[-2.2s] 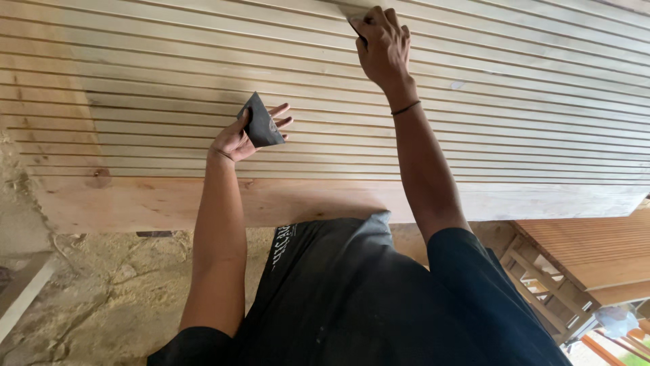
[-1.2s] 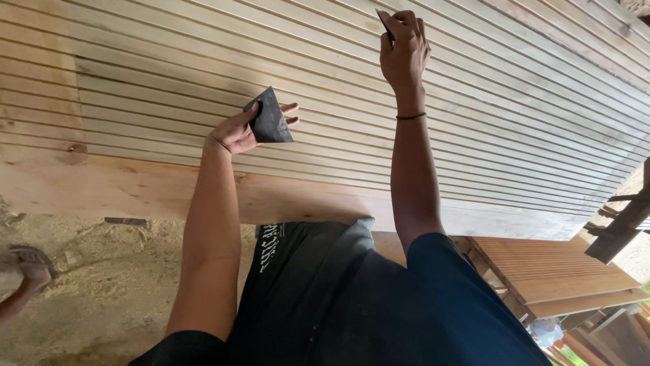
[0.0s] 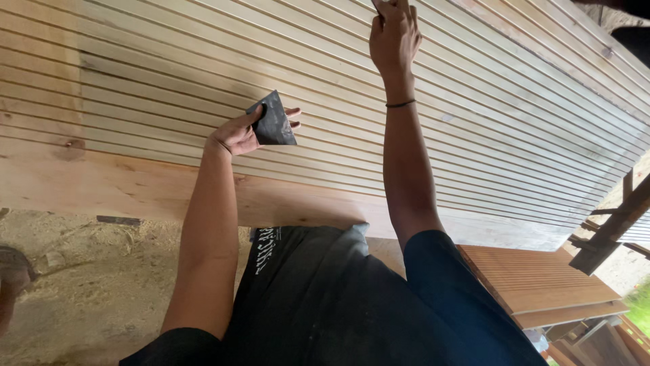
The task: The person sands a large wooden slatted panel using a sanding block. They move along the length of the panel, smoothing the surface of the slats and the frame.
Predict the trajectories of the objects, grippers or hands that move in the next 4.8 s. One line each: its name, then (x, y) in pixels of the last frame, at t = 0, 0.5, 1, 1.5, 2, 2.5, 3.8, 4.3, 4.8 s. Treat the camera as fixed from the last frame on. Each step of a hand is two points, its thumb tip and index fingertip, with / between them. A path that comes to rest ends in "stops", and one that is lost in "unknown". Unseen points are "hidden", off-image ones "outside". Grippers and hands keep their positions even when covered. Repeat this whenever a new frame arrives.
large dark scraper blade: (273, 122) (271, 120) (272, 121) (272, 125) (271, 122) (271, 124) (272, 122) (271, 123) (248, 145)
small grey scraper blade: (379, 8) (369, 13) (367, 1) outside outside outside outside (398, 93) (404, 180)
left hand: (256, 107)/(287, 101) (256, 106)/(287, 100) (255, 106)/(287, 100) (255, 109)/(288, 103) (255, 109)/(287, 99) (254, 107)/(284, 96) (254, 108)/(286, 98) (255, 112)/(285, 100) (228, 139)/(251, 124)
right hand: (377, 17)/(374, 3) (367, 27)/(365, 7) (366, 13)/outside (392, 3)/outside (372, 13)/outside outside outside outside (402, 184)/(400, 172)

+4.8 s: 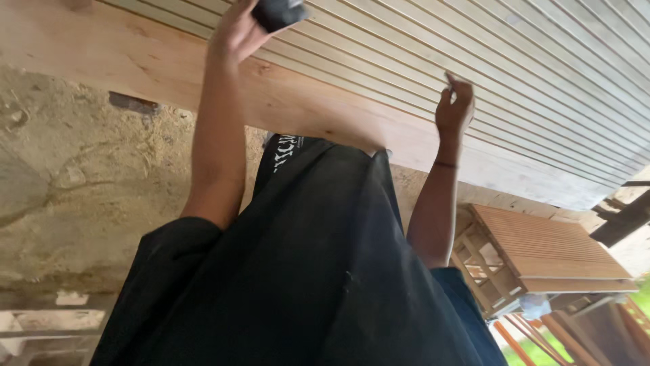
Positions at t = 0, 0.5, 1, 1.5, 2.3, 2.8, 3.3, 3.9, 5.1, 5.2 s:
large dark scraper blade: (278, 12) (145, 45) (158, 44) (215, 48) (374, 220) (258, 320) (51, 294) outside outside outside
small grey scraper blade: (451, 84) (368, 122) (370, 82) (355, 85) (404, 251) (294, 337) (113, 307) (8, 120) (72, 13) (70, 14)
left hand: outside (114, 49)/(142, 18) (125, 42)/(152, 13) (186, 35)/(206, 21) (364, 219)/(377, 201) (253, 326)/(255, 310) (21, 307)/(34, 273) outside unknown
right hand: (448, 89)/(448, 74) (370, 126)/(363, 109) (370, 89)/(362, 73) (361, 94)/(357, 70) (394, 260)/(389, 252) (290, 336)/(278, 339) (126, 309)/(84, 311) (14, 131)/outside (72, 34)/outside (66, 35)/outside

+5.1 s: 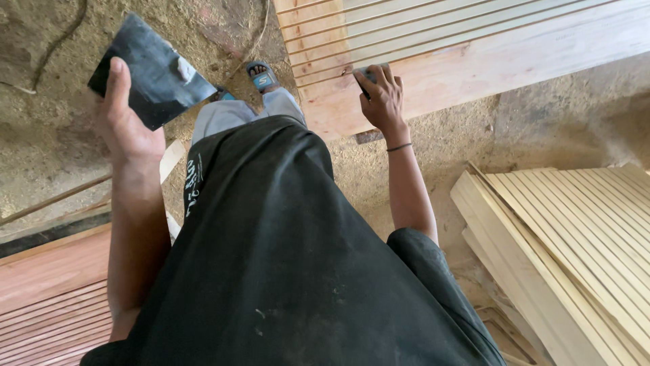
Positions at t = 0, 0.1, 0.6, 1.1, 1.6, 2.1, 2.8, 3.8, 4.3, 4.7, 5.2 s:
large dark scraper blade: (150, 73) (159, 71) (190, 72) (174, 91) (207, 102) (282, 82) (257, 92) (244, 83) (225, 86) (226, 90) (243, 62)
small grey scraper blade: (367, 78) (366, 80) (360, 76) (372, 79) (339, 86) (325, 106) (318, 109) (359, 79) (370, 73) (347, 80) (314, 93)
left hand: (114, 65)/(121, 51) (124, 61)/(136, 59) (161, 61)/(170, 52) (144, 82)/(148, 69) (179, 90)/(186, 75) (258, 69)/(263, 61) (244, 81)/(245, 106) (227, 69)/(223, 97) (201, 75)/(208, 95) (201, 80)/(214, 80) (218, 45)/(226, 35)
right hand: (365, 94)/(356, 72) (363, 96)/(351, 75) (352, 95)/(344, 74) (369, 86)/(360, 73) (337, 94)/(335, 80) (333, 123)/(320, 101) (326, 133)/(298, 118) (352, 92)/(344, 75) (364, 81)/(355, 72) (347, 88)/(342, 75) (315, 110)/(310, 84)

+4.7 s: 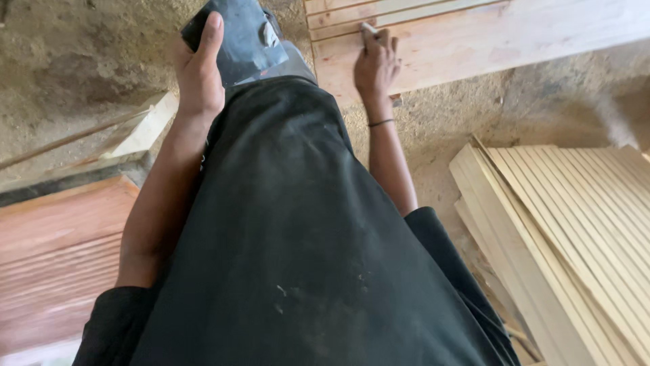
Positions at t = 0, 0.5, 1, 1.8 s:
large dark scraper blade: (240, 41) (260, 7) outside outside
small grey scraper blade: (369, 36) (339, 51) (344, 77) (347, 54)
left hand: (212, 26)/(226, 27) outside outside outside
right hand: (367, 46)/(363, 29) (338, 72)/(336, 39) (327, 107)/(330, 62) (345, 54)/(350, 51)

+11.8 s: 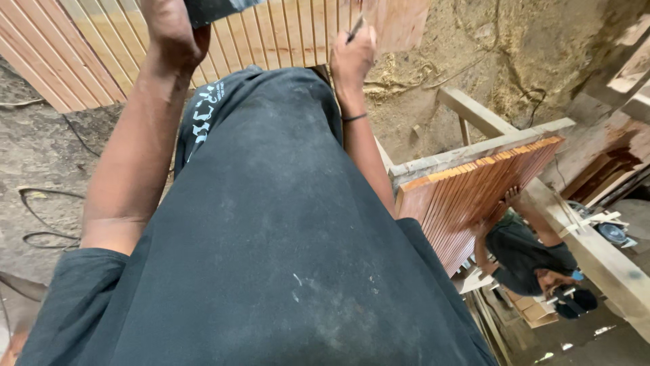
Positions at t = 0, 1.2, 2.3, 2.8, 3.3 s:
large dark scraper blade: hidden (251, 3) hidden hidden (246, 162)
small grey scraper blade: (355, 28) hidden (365, 33) (369, 11) outside
right hand: (346, 34)/(346, 34) outside (363, 51)/(352, 29) (402, 23)/(373, 10) (408, 0)/(384, 9)

